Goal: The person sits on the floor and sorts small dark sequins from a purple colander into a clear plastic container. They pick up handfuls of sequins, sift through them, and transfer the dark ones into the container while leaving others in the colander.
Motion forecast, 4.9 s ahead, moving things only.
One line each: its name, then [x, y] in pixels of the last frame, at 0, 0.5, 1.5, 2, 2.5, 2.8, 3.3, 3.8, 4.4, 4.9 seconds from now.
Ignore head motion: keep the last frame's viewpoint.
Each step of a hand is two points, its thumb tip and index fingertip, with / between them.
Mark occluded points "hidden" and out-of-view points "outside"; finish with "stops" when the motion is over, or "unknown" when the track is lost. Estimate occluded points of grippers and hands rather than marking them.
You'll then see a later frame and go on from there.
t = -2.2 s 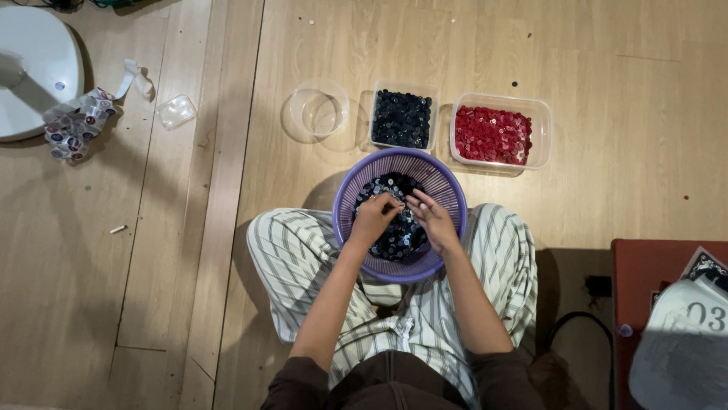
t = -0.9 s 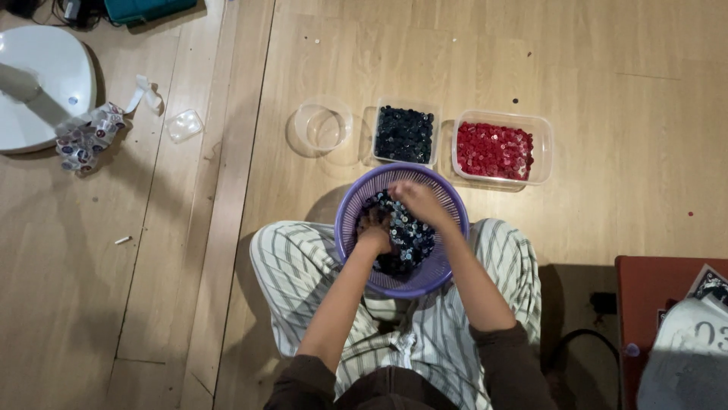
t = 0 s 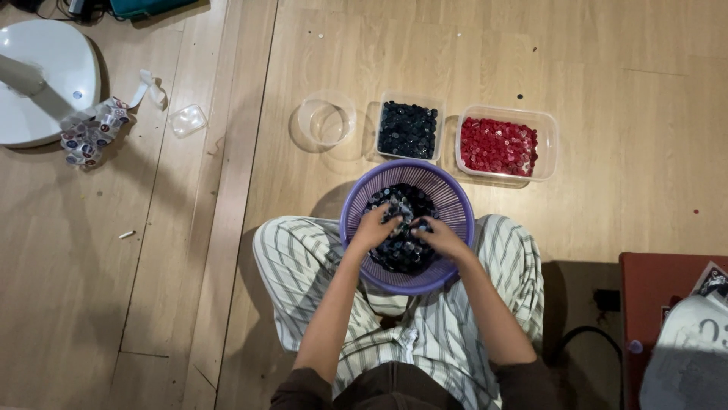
handful of dark sequins: [404, 222] [408, 222] [424, 223] [427, 218] [428, 219] [420, 218] [428, 221] [420, 216] [421, 218] hidden
left hand: [403, 217]/[393, 205] [392, 200]/[383, 209] [411, 225]/[413, 212] [410, 219]/[411, 213] [402, 220]/[399, 214] [400, 218]/[396, 211] [411, 178]/[407, 169] [422, 221]/[423, 210] [403, 223]/[401, 219] [412, 189]/[409, 193]
right hand: [411, 236]/[410, 225] [429, 214]/[420, 206] [439, 212]/[420, 205] [419, 225]/[419, 210] [418, 221]/[420, 211] [421, 219]/[419, 212] [426, 218]/[421, 215] [424, 217]/[419, 214] [428, 219]/[421, 215] [413, 234]/[409, 228]

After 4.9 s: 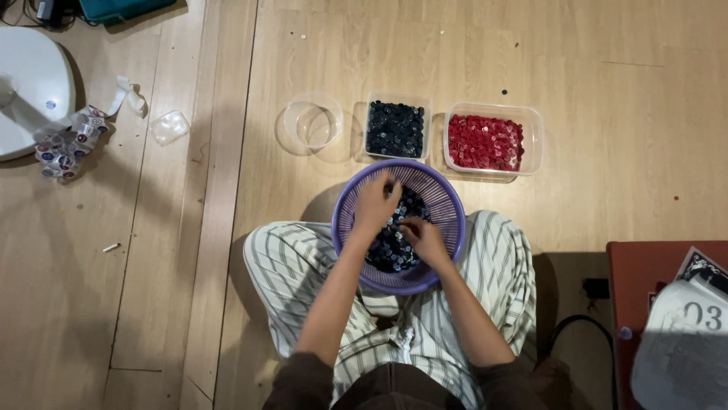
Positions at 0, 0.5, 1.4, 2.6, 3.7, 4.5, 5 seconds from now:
left hand: [399, 182]/[396, 187] [389, 176]/[391, 169] [385, 255]/[381, 239] [374, 187]/[363, 187] [390, 151]/[384, 146] [376, 199]/[377, 194] [385, 192]/[384, 189]
right hand: [402, 228]/[398, 222] [417, 196]/[416, 193] [390, 265]/[385, 247] [393, 230]/[392, 216] [396, 229]/[395, 217] [398, 232]/[397, 221] [397, 235]/[395, 223]

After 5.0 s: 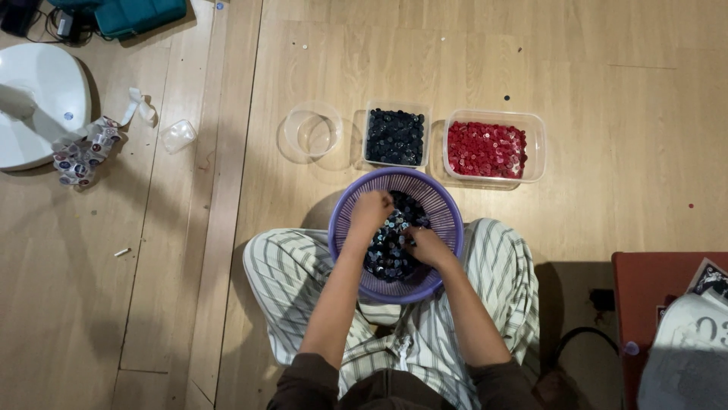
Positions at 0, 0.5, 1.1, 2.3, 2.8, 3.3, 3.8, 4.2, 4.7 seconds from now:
handful of dark sequins: hidden hidden [395, 262] [399, 221] [403, 225] [412, 228] stops
left hand: [392, 205]/[391, 202] [398, 200]/[395, 199] [393, 271]/[391, 251] [386, 235]/[385, 203] [385, 219]/[392, 209] [410, 236]/[408, 220] [412, 235]/[411, 224] [409, 229]/[410, 224] [409, 226]/[405, 222]
right hand: [404, 247]/[402, 235] [405, 257]/[404, 237] [396, 278]/[398, 268] [415, 236]/[406, 213] [413, 228]/[412, 210] [426, 212]/[412, 212] [421, 216]/[409, 216] [422, 214]/[410, 217] [422, 220]/[406, 210]

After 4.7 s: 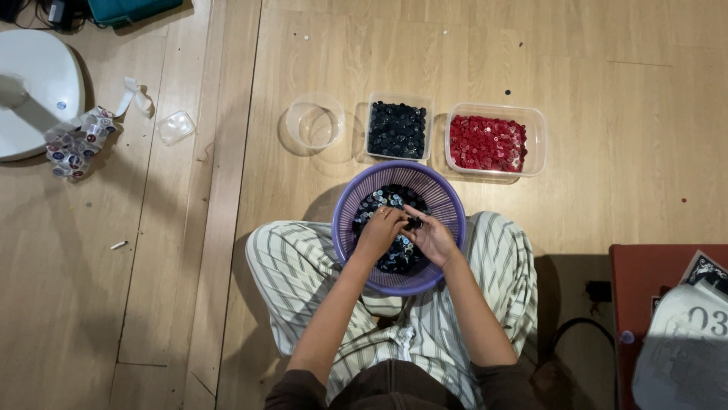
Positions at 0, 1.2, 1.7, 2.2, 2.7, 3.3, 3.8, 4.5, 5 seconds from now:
handful of dark sequins: [413, 223] [416, 224] [420, 159] hidden hidden hidden hidden hidden hidden
left hand: [407, 222]/[404, 218] [408, 217]/[411, 207] [392, 207]/[395, 202] [391, 220]/[389, 207] [390, 269]/[389, 251] [390, 216]/[392, 206] [392, 214]/[397, 209] [405, 226]/[404, 215] [404, 218]/[404, 213]
right hand: [421, 217]/[404, 206] [421, 213]/[409, 207] [445, 142]/[420, 134] [393, 196]/[386, 188] [393, 266]/[390, 250] [408, 216]/[406, 212] [425, 205]/[407, 202] [426, 204]/[403, 206] [418, 220]/[407, 203]

